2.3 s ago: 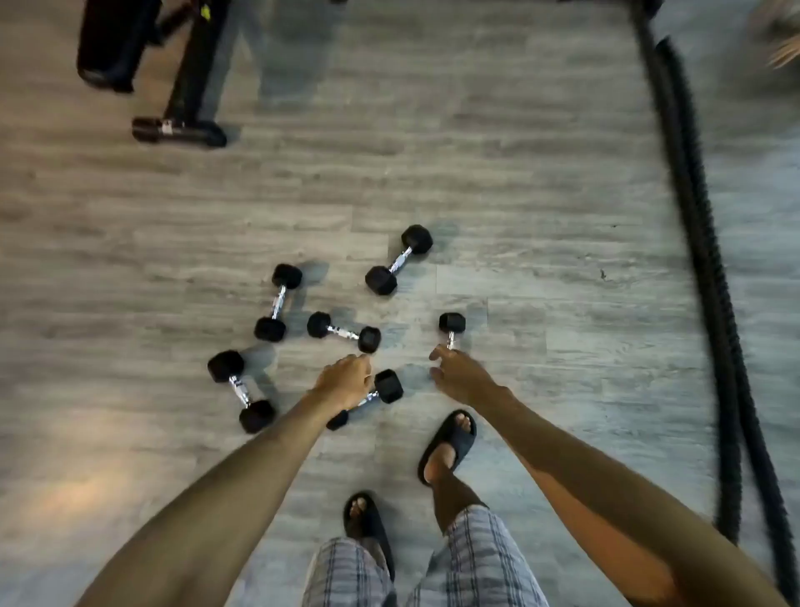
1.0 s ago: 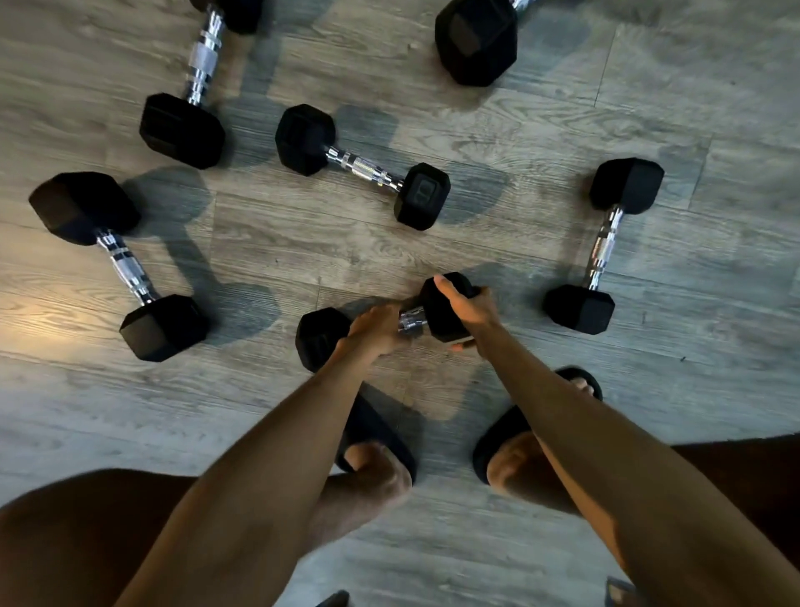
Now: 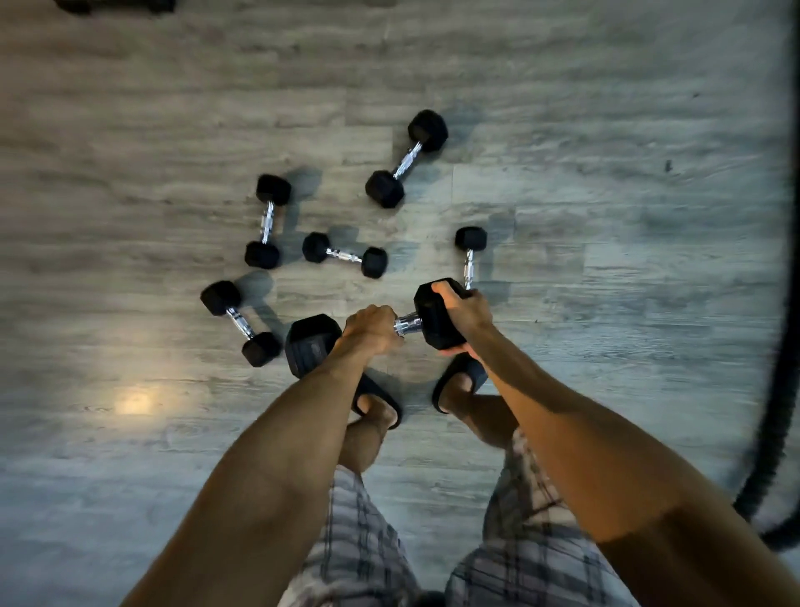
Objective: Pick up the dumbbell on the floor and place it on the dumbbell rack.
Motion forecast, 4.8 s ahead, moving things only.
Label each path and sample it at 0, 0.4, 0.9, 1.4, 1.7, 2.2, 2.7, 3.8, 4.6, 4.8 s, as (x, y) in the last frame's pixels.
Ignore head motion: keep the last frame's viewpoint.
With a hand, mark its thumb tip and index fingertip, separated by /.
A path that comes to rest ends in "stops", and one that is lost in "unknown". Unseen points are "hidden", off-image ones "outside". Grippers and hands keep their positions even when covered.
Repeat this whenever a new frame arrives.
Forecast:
medium black hex dumbbell: (379, 329) (490, 268) (643, 79) outside outside outside outside outside outside outside
left hand: (401, 341)/(392, 329) (515, 284)/(497, 266) (649, 122)/(624, 112) outside outside outside outside outside outside outside
right hand: (436, 282)/(447, 296) (613, 189)/(591, 231) outside/(742, 70) outside outside outside outside outside outside outside

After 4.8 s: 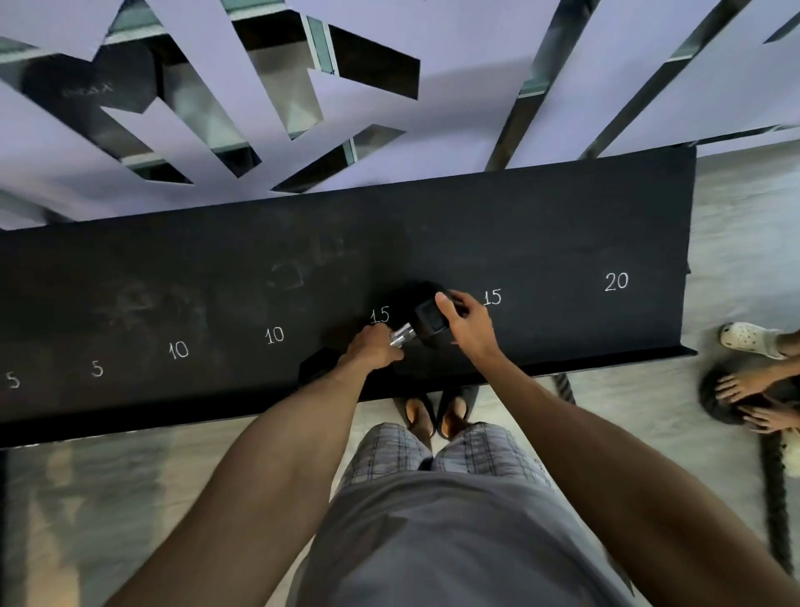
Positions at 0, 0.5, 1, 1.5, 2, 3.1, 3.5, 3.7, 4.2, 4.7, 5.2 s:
medium black hex dumbbell: (379, 347) (377, 308) (370, 306) (373, 308) (380, 325) hidden hidden hidden hidden hidden hidden
left hand: (400, 353)/(393, 349) (389, 320)/(386, 321) (388, 314)/(383, 317) (379, 321)/(368, 305) (459, 394)/(451, 383) outside outside outside outside outside outside
right hand: (439, 294)/(445, 292) (409, 258)/(418, 249) (406, 259)/(414, 246) (429, 301)/(439, 284) (507, 443)/(501, 440) outside outside outside outside outside outside

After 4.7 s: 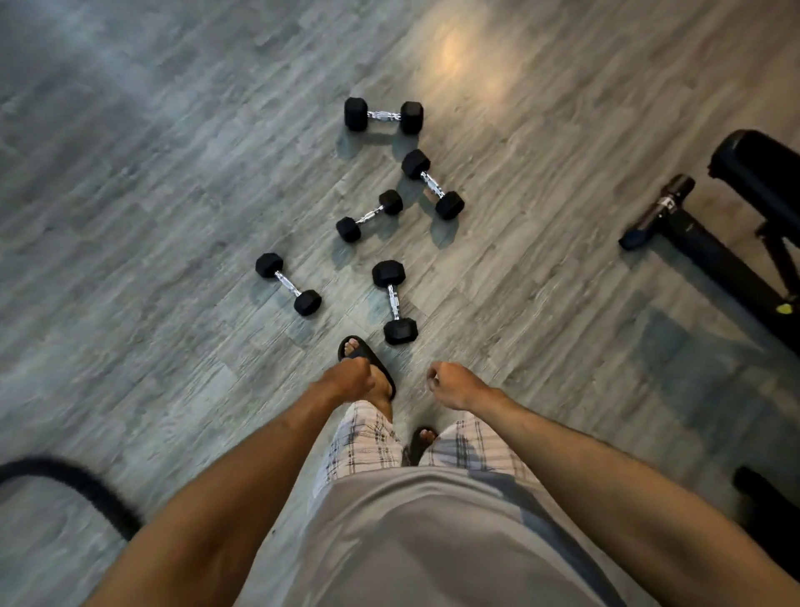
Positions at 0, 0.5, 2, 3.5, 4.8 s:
large black hex dumbbell: (394, 302) (394, 302) (397, 303) (488, 403) outside
left hand: (370, 374)/(363, 374) (381, 316)/(376, 322) (400, 292)/(399, 286) (509, 393)/(518, 399) unknown
right hand: (435, 378)/(433, 380) (420, 320)/(420, 325) (393, 307)/(396, 307) (481, 410)/(486, 412) outside

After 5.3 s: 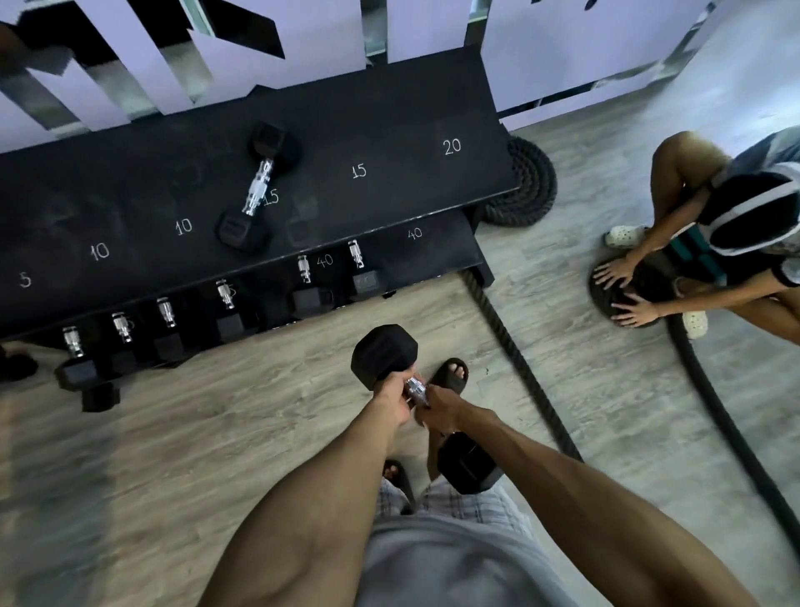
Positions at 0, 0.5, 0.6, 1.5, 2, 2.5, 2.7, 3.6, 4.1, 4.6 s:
large black hex dumbbell: (425, 409) (446, 305) (448, 293) (428, 168) (421, 155) (420, 155) (420, 154) (423, 153) (423, 153) hidden

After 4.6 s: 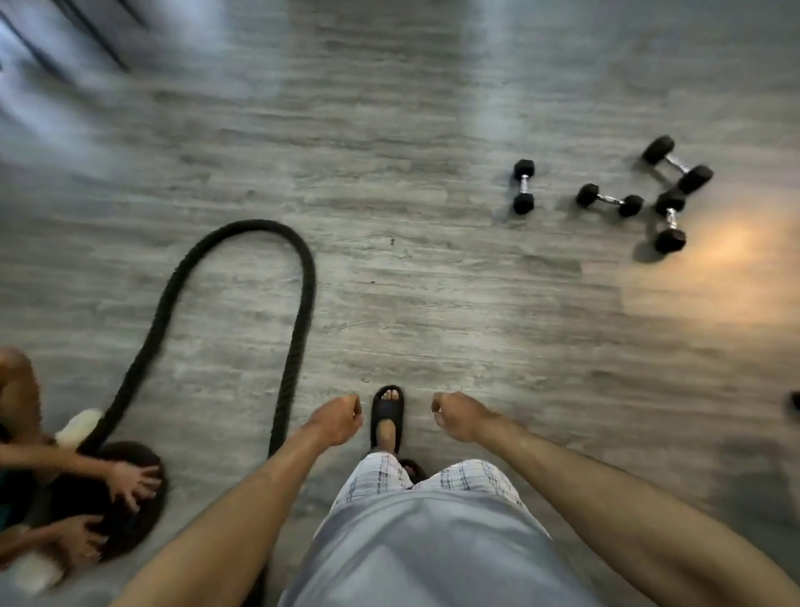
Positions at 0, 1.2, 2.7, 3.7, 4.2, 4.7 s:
small black hex dumbbell: (524, 185) (524, 185) (524, 185) (523, 185) (532, 154) (543, 72)
left hand: (362, 405)/(360, 406) (541, 163)/(533, 170) (549, 132)/(548, 136) (532, 177)/(530, 180) (535, 146)/(537, 142) (535, 67)/(542, 57)
right hand: (445, 409)/(442, 407) (590, 193)/(585, 201) (565, 145)/(561, 152) (524, 195)/(525, 206) (544, 162)/(552, 180) (561, 68)/(573, 80)

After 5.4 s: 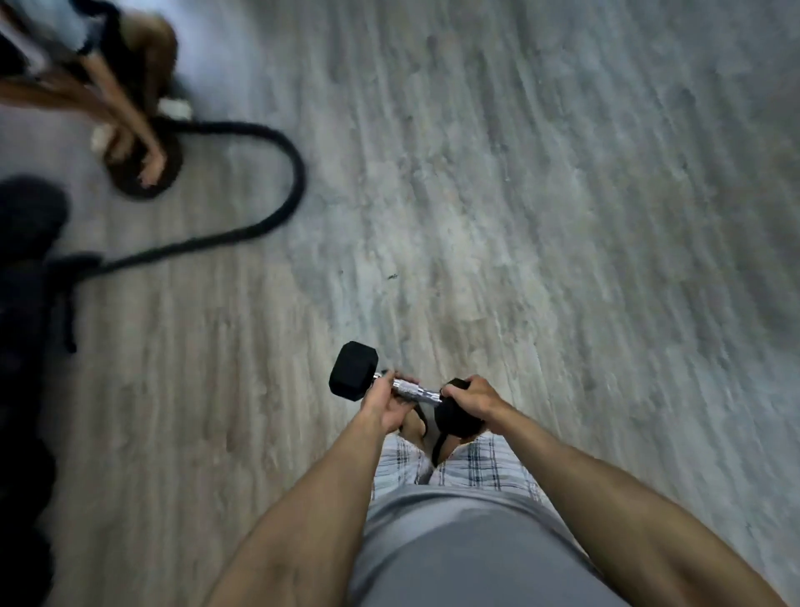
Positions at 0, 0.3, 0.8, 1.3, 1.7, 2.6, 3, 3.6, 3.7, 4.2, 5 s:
small black hex dumbbell: (406, 389) (337, 451) (236, 559) outside outside outside outside outside outside outside outside
left hand: (391, 376)/(402, 383) (319, 446)/(325, 446) (214, 575)/(205, 577) outside outside outside outside outside outside outside outside
right hand: (438, 394)/(448, 400) (364, 432)/(384, 427) (228, 532)/(251, 489) outside/(121, 590) outside outside outside outside outside outside outside

